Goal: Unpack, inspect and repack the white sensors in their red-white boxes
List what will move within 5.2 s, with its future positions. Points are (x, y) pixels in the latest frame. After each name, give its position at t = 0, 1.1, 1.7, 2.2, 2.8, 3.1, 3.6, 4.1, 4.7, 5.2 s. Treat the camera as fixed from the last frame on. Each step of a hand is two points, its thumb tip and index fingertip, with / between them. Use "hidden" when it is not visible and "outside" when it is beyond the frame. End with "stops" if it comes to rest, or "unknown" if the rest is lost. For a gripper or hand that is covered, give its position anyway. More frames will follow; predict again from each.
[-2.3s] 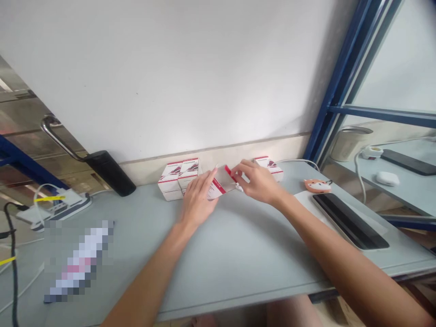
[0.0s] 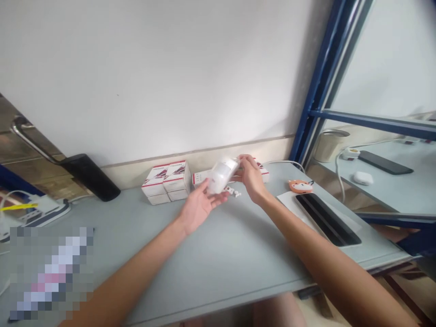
white motion sensor: (221, 176) (220, 194) (205, 199) (195, 193) (203, 201) (204, 200) (205, 205) (211, 212) (213, 214) (208, 207)
clear plastic bag: (224, 171) (222, 184) (241, 165) hidden hidden hidden hidden hidden hidden hidden
left hand: (210, 180)/(217, 178) (213, 199)/(221, 196) (203, 192)/(214, 198) (187, 188)/(203, 186) (195, 188)/(215, 192) (196, 188)/(214, 192) (200, 189)/(217, 201) (205, 197)/(222, 212) (207, 200)/(223, 213) (202, 192)/(217, 202)
right hand: (239, 158)/(236, 162) (223, 168)/(228, 171) (237, 163)/(236, 161) (194, 178)/(192, 171) (203, 181)/(207, 194) (206, 179)/(211, 194) (220, 163)/(221, 175) (259, 139)/(257, 150) (251, 149)/(254, 155) (230, 171)/(237, 174)

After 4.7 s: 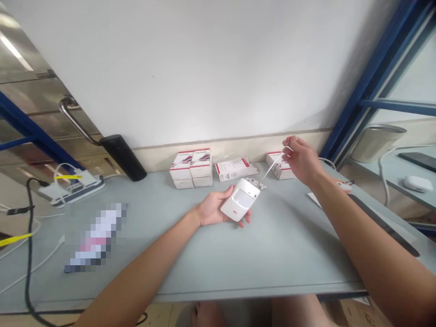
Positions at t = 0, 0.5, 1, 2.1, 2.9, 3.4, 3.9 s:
white motion sensor: (240, 201) (234, 193) (230, 187) (230, 189) (233, 191) (228, 186) (231, 189)
left hand: (234, 186)/(250, 201) (228, 178)/(244, 189) (223, 175)/(239, 182) (225, 176)/(238, 183) (230, 178)/(242, 187) (224, 173)/(237, 180) (228, 175)/(238, 185)
right hand: (286, 136)/(288, 143) (260, 158)/(267, 162) (246, 169)/(243, 171) (259, 155)/(259, 154) (254, 159)/(250, 154) (249, 168)/(247, 159) (246, 169)/(241, 159)

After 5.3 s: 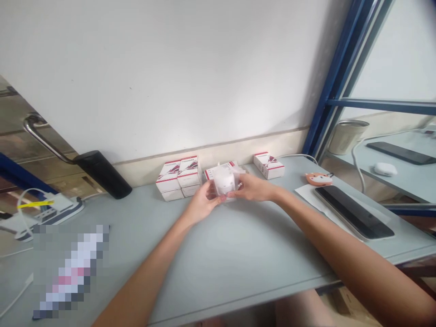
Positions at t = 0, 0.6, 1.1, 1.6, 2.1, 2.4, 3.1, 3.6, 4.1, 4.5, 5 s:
red-white sensor box: (228, 168) (228, 168) (228, 168) (228, 168) (228, 168) (228, 168) (228, 168) (232, 164) (235, 161) (239, 159) (227, 171)
white motion sensor: (223, 182) (222, 187) (209, 179) (215, 174) (222, 178) (221, 185) (212, 179) (221, 188) (260, 149) (252, 151) hidden
clear plastic bag: (223, 179) (222, 185) (211, 179) (216, 174) (222, 178) (221, 185) (214, 179) (221, 187) (260, 149) (252, 151) hidden
left hand: (230, 196)/(222, 179) (228, 195)/(221, 181) (208, 178)/(207, 170) (218, 184)/(194, 159) (221, 187)/(214, 175) (214, 178)/(222, 181) (199, 169)/(211, 181) (228, 169)/(224, 177) (238, 173)/(234, 155) (237, 171)/(234, 149) (232, 178)/(217, 153)

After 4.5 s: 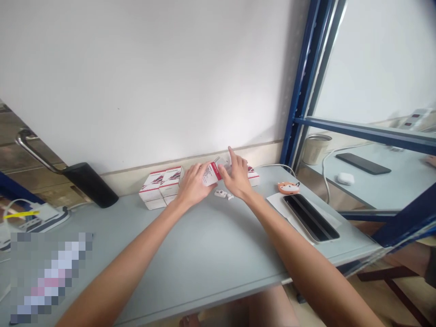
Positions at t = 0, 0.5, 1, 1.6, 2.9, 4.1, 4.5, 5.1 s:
red-white sensor box: (211, 174) (195, 185) (194, 194) (196, 202) (196, 196) (192, 195) stops
small white mounting bracket: (223, 193) (223, 193) (223, 193) (222, 182) (205, 192) hidden (205, 192) (203, 192)
left hand: (215, 182)/(211, 163) (208, 189)/(192, 167) (202, 195)/(194, 184) (198, 192)/(190, 193) (207, 199)/(204, 192) stops
right hand: (220, 165)/(229, 148) (200, 182)/(197, 171) (222, 196)/(221, 185) (220, 182)/(219, 179) (202, 181)/(206, 186) (204, 158)/(199, 162) (210, 193)/(206, 191) (209, 192)/(206, 192)

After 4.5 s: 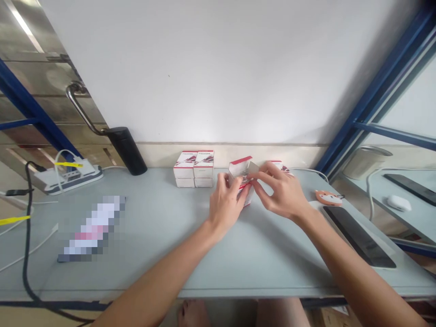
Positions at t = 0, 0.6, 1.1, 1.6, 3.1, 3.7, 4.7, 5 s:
small white mounting bracket: (246, 180) (246, 179) (246, 177) (245, 177) hidden (242, 171) (250, 175) (244, 172)
left hand: (247, 187)/(243, 180) (247, 186)/(242, 180) (247, 187)/(242, 180) (245, 186)/(240, 180) (242, 184)/(240, 175) (242, 184)/(238, 170) (248, 178)/(244, 180) (249, 177)/(246, 178)
right hand: (257, 182)/(250, 179) (257, 180)/(253, 180) (257, 181)/(251, 180) (254, 181)/(248, 179) (256, 182)/(243, 175) (248, 177)/(248, 168) (259, 172)/(252, 168) (259, 170)/(255, 169)

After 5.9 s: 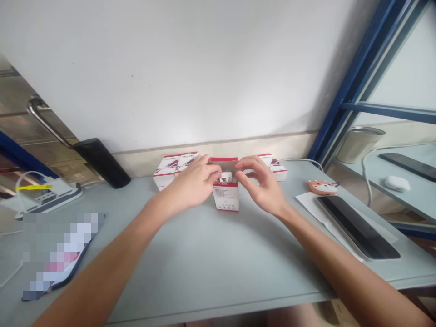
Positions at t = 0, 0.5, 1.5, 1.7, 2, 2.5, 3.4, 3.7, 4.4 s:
red-white sensor box: (226, 191) (226, 189) (223, 193) (222, 192) (222, 196) (217, 184) (159, 155) (156, 161) (161, 160)
small white mounting bracket: (225, 177) (223, 177) (224, 186) hidden hidden hidden hidden hidden hidden
red-white sensor box: (276, 167) (276, 167) (276, 167) (276, 167) (276, 167) (276, 167) (276, 167) (276, 167) (211, 186)
left hand: (216, 173)/(214, 187) (213, 174)/(226, 176) (212, 177)/(217, 170) (210, 182)/(219, 175) (215, 182)/(220, 177) (209, 181)/(207, 173) (144, 173)/(148, 168) (159, 173)/(148, 165) (215, 179)/(198, 163)
right hand: (237, 173)/(235, 171) (238, 173)/(240, 165) (228, 181)/(226, 167) (233, 180)/(224, 174) (231, 183)/(222, 176) (222, 200)/(226, 167) (154, 174)/(143, 168) (224, 163)/(218, 153) (218, 183)/(215, 175)

